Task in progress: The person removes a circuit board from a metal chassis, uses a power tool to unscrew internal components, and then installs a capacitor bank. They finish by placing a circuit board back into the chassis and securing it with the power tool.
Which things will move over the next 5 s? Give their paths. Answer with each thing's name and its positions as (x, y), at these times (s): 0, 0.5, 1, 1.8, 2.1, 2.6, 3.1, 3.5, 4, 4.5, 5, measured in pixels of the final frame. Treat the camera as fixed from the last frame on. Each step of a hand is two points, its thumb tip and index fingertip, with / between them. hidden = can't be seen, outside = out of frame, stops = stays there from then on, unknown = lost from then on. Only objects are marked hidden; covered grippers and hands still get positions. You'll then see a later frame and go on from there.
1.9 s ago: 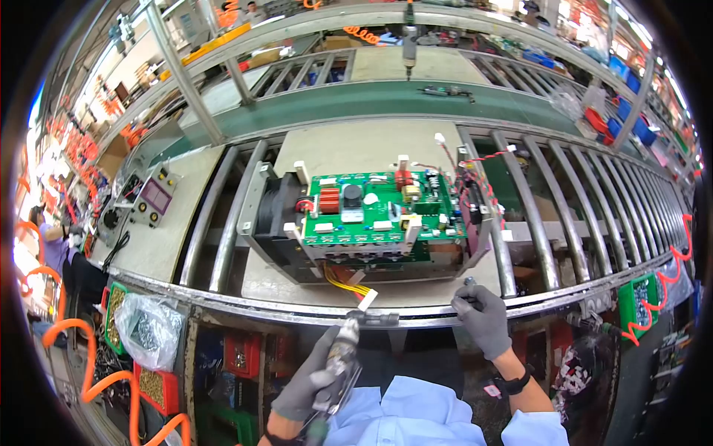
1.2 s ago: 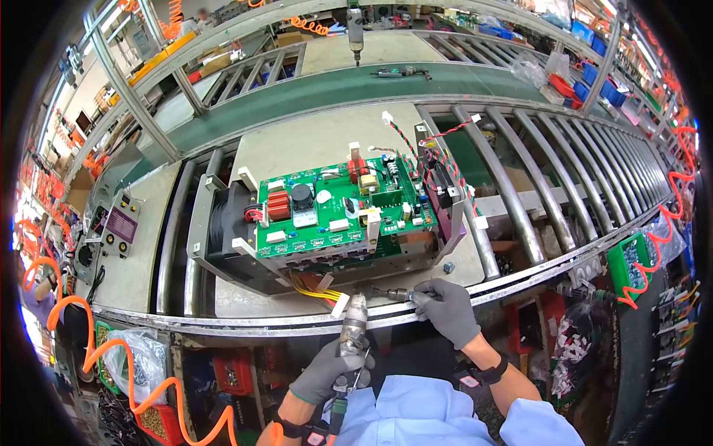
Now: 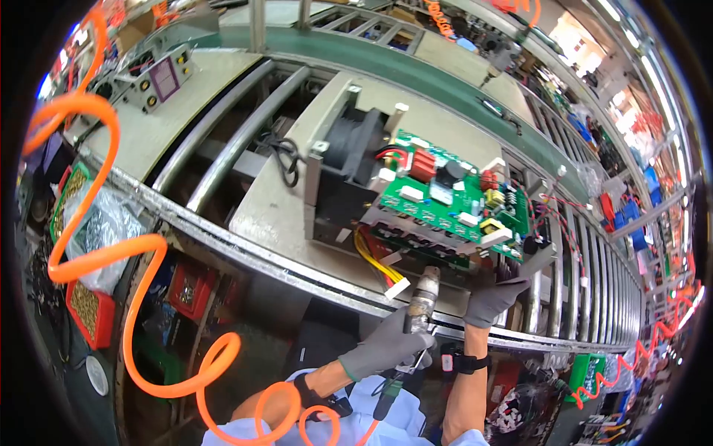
pneumatic wrench with orange hose: (419, 316) (431, 308) (435, 307) (440, 307) (440, 311) (434, 319) (422, 337) (425, 338) (436, 323) (460, 319) (457, 310)
left hand: (433, 340)/(427, 327) (440, 332)/(435, 321) (445, 328)/(440, 317) (453, 323)/(445, 315) (456, 325)/(448, 319) (449, 336)/(442, 329) (432, 351)/(428, 346) (433, 356)/(429, 349) (446, 341)/(442, 335) (473, 297)/(471, 298) (470, 290)/(470, 295)
right hand: (489, 266)/(522, 266) (492, 265)/(519, 264) (492, 264)/(514, 261) (495, 265)/(517, 262) (493, 264)/(517, 263) (484, 304)/(491, 295) (487, 308)/(479, 301) (485, 298)/(476, 302) (491, 292)/(480, 301) (475, 283)/(492, 278) (477, 282)/(489, 272)

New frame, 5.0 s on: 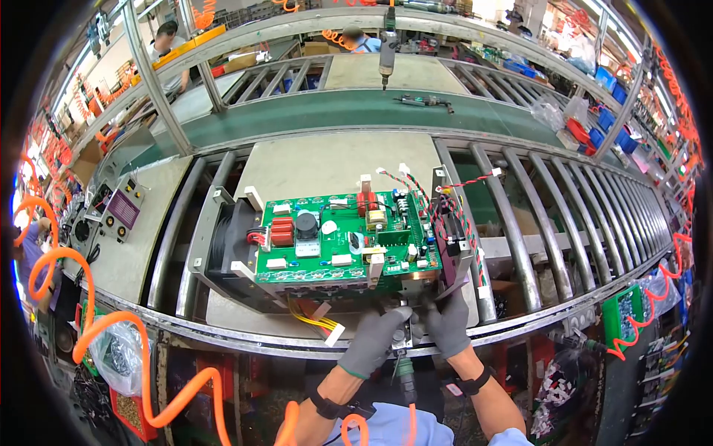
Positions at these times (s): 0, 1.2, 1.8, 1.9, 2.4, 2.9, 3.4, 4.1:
pneumatic wrench with orange hose: (401, 334) (403, 340) (388, 341) (387, 340) (385, 339) (392, 338) (389, 341) (288, 417)
left hand: (406, 312)/(413, 315) (411, 314)/(416, 317) (399, 309)/(406, 319) (399, 307)/(405, 317) (397, 306)/(401, 314) (404, 307)/(405, 313) (400, 310)/(406, 312) (286, 434)/(306, 426)

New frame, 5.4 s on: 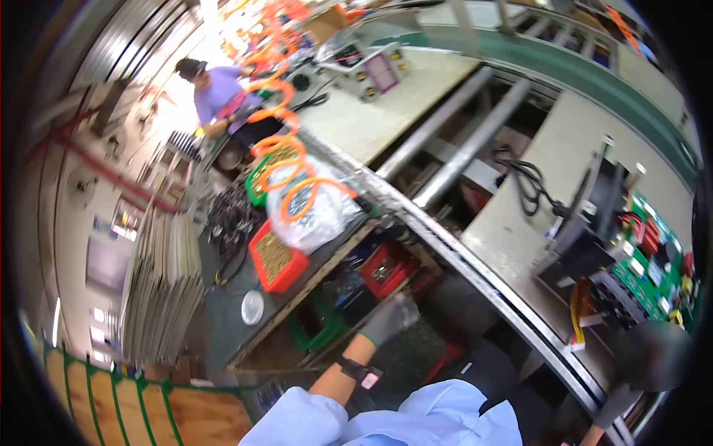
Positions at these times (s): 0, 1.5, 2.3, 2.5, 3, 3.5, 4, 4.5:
chassis with green circuit board: (629, 256) (629, 256) (629, 256) (629, 256) (629, 256) (629, 256) (631, 244) (652, 263)
beige pallet board: (585, 223) (585, 223) (585, 223) (585, 223) (585, 223) (624, 238) (630, 259) (674, 273)
left hand: (400, 295)/(403, 299) (324, 318)/(306, 319) (530, 300)/(521, 273) (534, 276)/(525, 271) (522, 248)/(516, 232) (464, 235)/(464, 223) (499, 143)/(504, 167) (594, 152)/(599, 131)
right hand: (635, 371)/(647, 361) (650, 359)/(668, 357) (642, 360)/(654, 353) (643, 351)/(658, 345) (648, 358)/(666, 347) (486, 294)/(491, 275) (454, 266)/(460, 242) (465, 278)/(481, 241)

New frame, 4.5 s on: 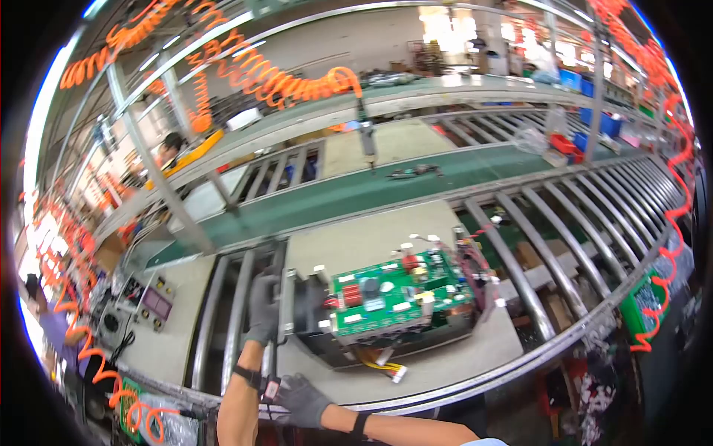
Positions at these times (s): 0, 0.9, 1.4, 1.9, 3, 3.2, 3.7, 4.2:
chassis with green circuit board: (384, 303) (528, 261) hidden hidden hidden hidden hidden hidden
beige pallet board: (390, 299) (454, 277) (638, 218) stops
beige pallet board: (165, 318) (165, 318) (180, 324) (199, 332) (342, 318) (347, 310) (339, 310) (339, 310)
empty chassis with fan and cord: (143, 301) (143, 301) (143, 301) (143, 301) (143, 301) (306, 294) (373, 329) (377, 345)
left hand: (286, 292)/(280, 278) (209, 356)/(190, 354) unknown
right hand: (280, 419)/(269, 394) (435, 404)/(424, 384) unknown

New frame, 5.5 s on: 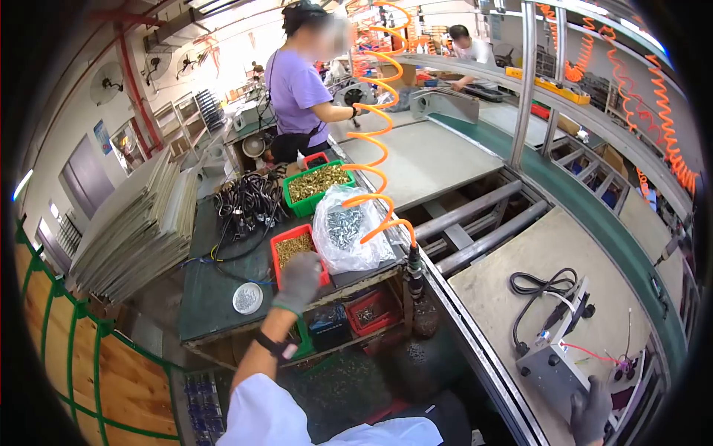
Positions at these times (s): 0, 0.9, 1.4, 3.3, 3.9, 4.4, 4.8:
empty chassis with fan and cord: (579, 374) (580, 358) (583, 359) (576, 355) stops
pneumatic screwdriver with red hose: hidden hidden hidden hidden outside (494, 436) (484, 432)
left hand: (319, 267)/(319, 261) (301, 261)/(303, 260) (469, 369)/(473, 366) unknown
right hand: (578, 393)/(592, 384) (582, 372)/(595, 373) (576, 374)/(591, 374) unknown

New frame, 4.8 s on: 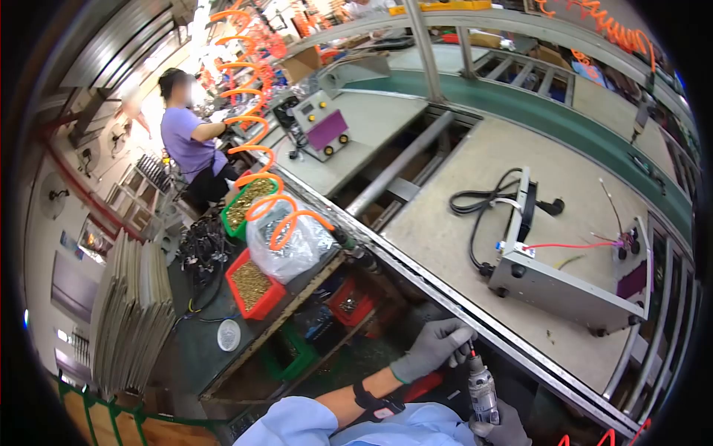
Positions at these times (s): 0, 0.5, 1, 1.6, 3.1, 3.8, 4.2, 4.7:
pneumatic screwdriver with red hose: (481, 392) (509, 384) (513, 384) (517, 389) (561, 395) (578, 385) (576, 380) (581, 378)
small brass screw: (470, 340) (505, 326) (512, 326) (518, 330) (582, 327) (599, 317) (598, 313) (603, 310)
left hand: (467, 331)/(472, 338) (288, 249)/(290, 246) (285, 239)/(284, 234) (277, 237)/(278, 236) (540, 332)/(541, 327) (609, 277)/(609, 276) (614, 284)/(607, 287) (608, 295)/(602, 297)
right hand: (471, 424)/(477, 406) (491, 416)/(504, 400) (495, 416)/(510, 398) (501, 418)/(515, 403) (537, 419)/(546, 415) (554, 410)/(558, 411) (553, 405)/(556, 405) (563, 402)/(557, 404)

